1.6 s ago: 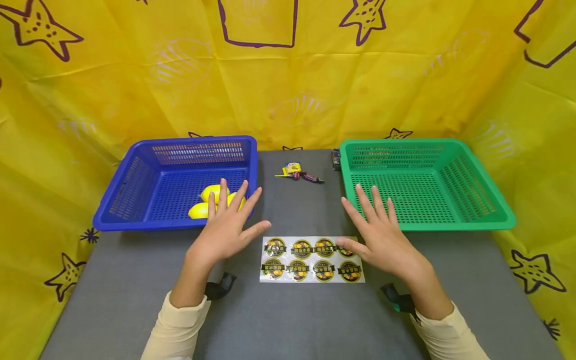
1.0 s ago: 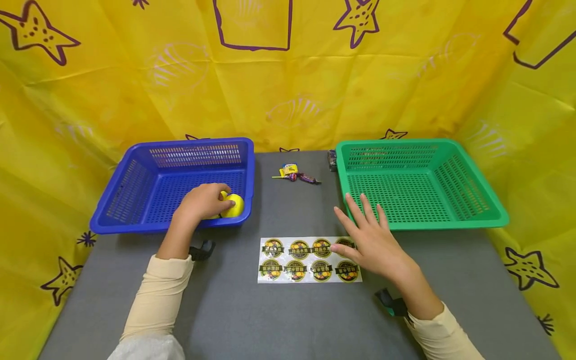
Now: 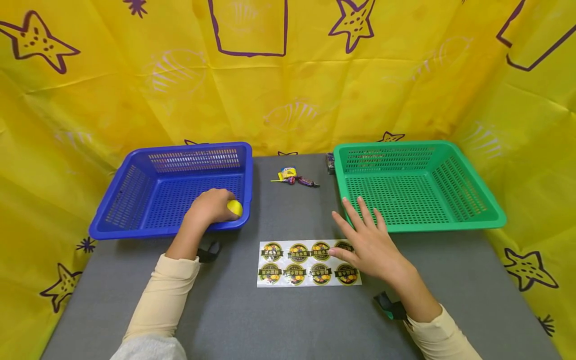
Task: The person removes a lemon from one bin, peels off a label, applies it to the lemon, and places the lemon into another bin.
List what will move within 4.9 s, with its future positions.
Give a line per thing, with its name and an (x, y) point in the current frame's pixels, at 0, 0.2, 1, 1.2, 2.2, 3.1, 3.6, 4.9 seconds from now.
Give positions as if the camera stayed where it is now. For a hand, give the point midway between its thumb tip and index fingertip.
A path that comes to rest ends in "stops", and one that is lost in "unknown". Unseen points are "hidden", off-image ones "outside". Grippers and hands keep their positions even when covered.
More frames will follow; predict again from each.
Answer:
yellow lemon: (233, 208) (232, 205) (253, 196) (274, 204) (294, 212) (291, 212) (301, 211) (300, 213)
left hand: (231, 210) (231, 207) (253, 191) (273, 199) (295, 209) (292, 211) (295, 210) (270, 253)

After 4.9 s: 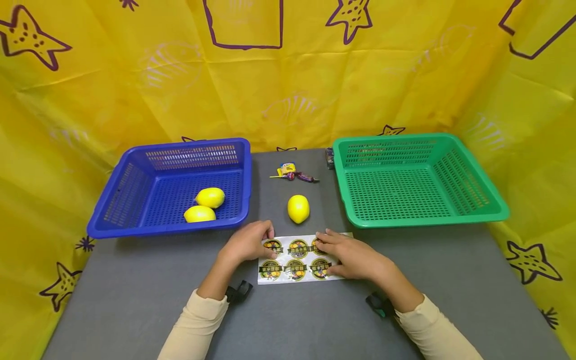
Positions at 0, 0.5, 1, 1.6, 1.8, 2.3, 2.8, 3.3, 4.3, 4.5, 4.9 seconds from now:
round black and gold label: (274, 247) (277, 246) (292, 229) (300, 202) (299, 203) stops
left hand: (269, 251) (271, 246) (285, 228) (293, 197) (292, 198) (292, 199) (293, 199) (295, 205) (293, 205) stops
right hand: (319, 261) (321, 261) (318, 256) (306, 200) (302, 196) (297, 196) stops

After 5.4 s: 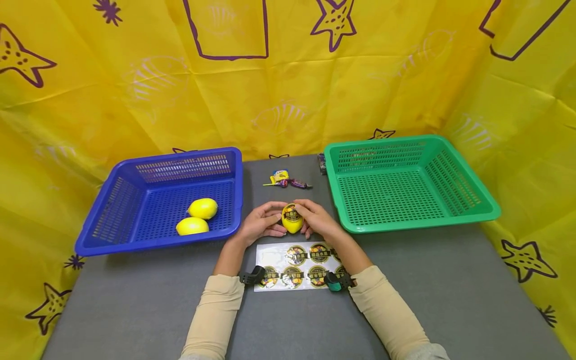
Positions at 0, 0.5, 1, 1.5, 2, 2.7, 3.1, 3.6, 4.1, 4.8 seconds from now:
yellow lemon: (292, 219) (297, 215) (300, 209) (346, 163) (345, 177) stops
yellow lemon: (203, 209) (203, 209) (203, 209) (203, 209) (203, 209) (203, 209) (203, 209) (203, 209) (207, 209) (213, 185)
round black and gold label: (292, 213) (300, 214) (305, 208) (349, 158) (341, 170) (345, 173) stops
left hand: (280, 211) (283, 216) (278, 219) (283, 219) (283, 219) (287, 221) (280, 225) (197, 208) (206, 210) (212, 174)
right hand: (290, 204) (288, 214) (292, 206) (338, 160) (339, 173) (349, 174) (341, 200) (336, 217) stops

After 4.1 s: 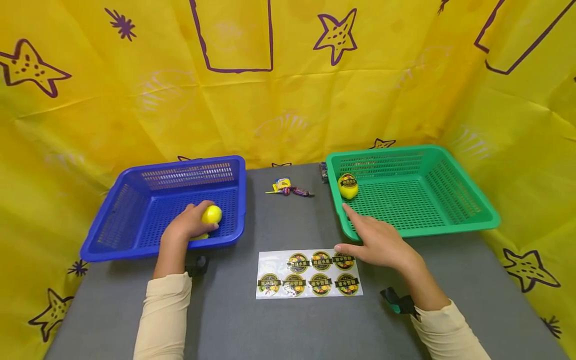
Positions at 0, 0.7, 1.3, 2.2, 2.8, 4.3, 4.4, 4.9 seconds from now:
yellow lemon: (211, 215) (217, 191) (286, 207) (311, 221) stops
left hand: (210, 216) (217, 181) (290, 204) (304, 220) (294, 257) (297, 267) (297, 267) (300, 260)
right hand: (337, 226) (338, 226) (337, 225) (337, 225) (337, 223) (316, 271) (316, 271) unknown

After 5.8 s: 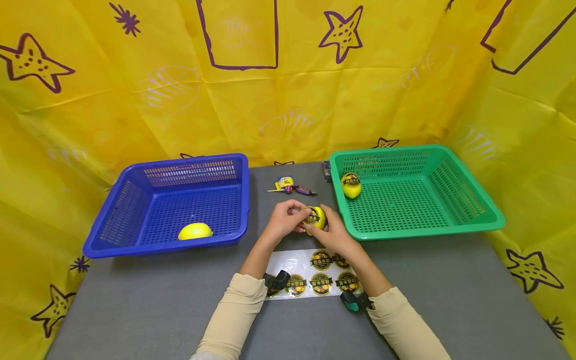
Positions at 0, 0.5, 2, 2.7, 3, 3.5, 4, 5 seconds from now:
yellow lemon: (315, 218) (310, 222) (305, 228) (306, 225) (310, 223) (304, 230) (351, 182) (370, 185)
round black and gold label: (312, 216) (312, 218) (305, 223) (306, 220) (311, 222) (308, 229) (356, 181) (367, 180)
left hand: (307, 212) (305, 213) (296, 220) (293, 220) stops
right hand: (312, 216) (307, 215) (304, 216) (311, 212) (303, 219) (297, 229) (345, 182) (367, 186)

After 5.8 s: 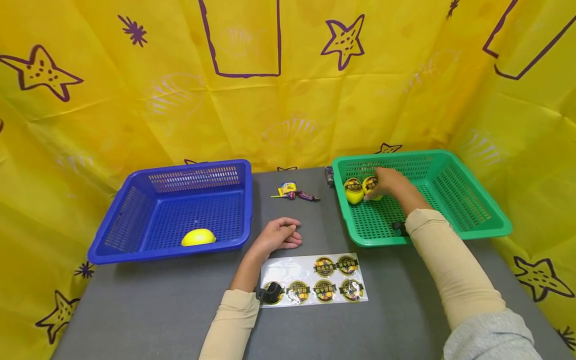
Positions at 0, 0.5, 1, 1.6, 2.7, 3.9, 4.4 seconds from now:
yellow lemon: (199, 238) (199, 238) (199, 238) hidden (216, 215) (289, 209) (307, 222)
left hand: (295, 227) (295, 228) (301, 229) (212, 218) (218, 214) (289, 205) (308, 219)
right hand: (370, 184) (370, 199) (339, 227) stops

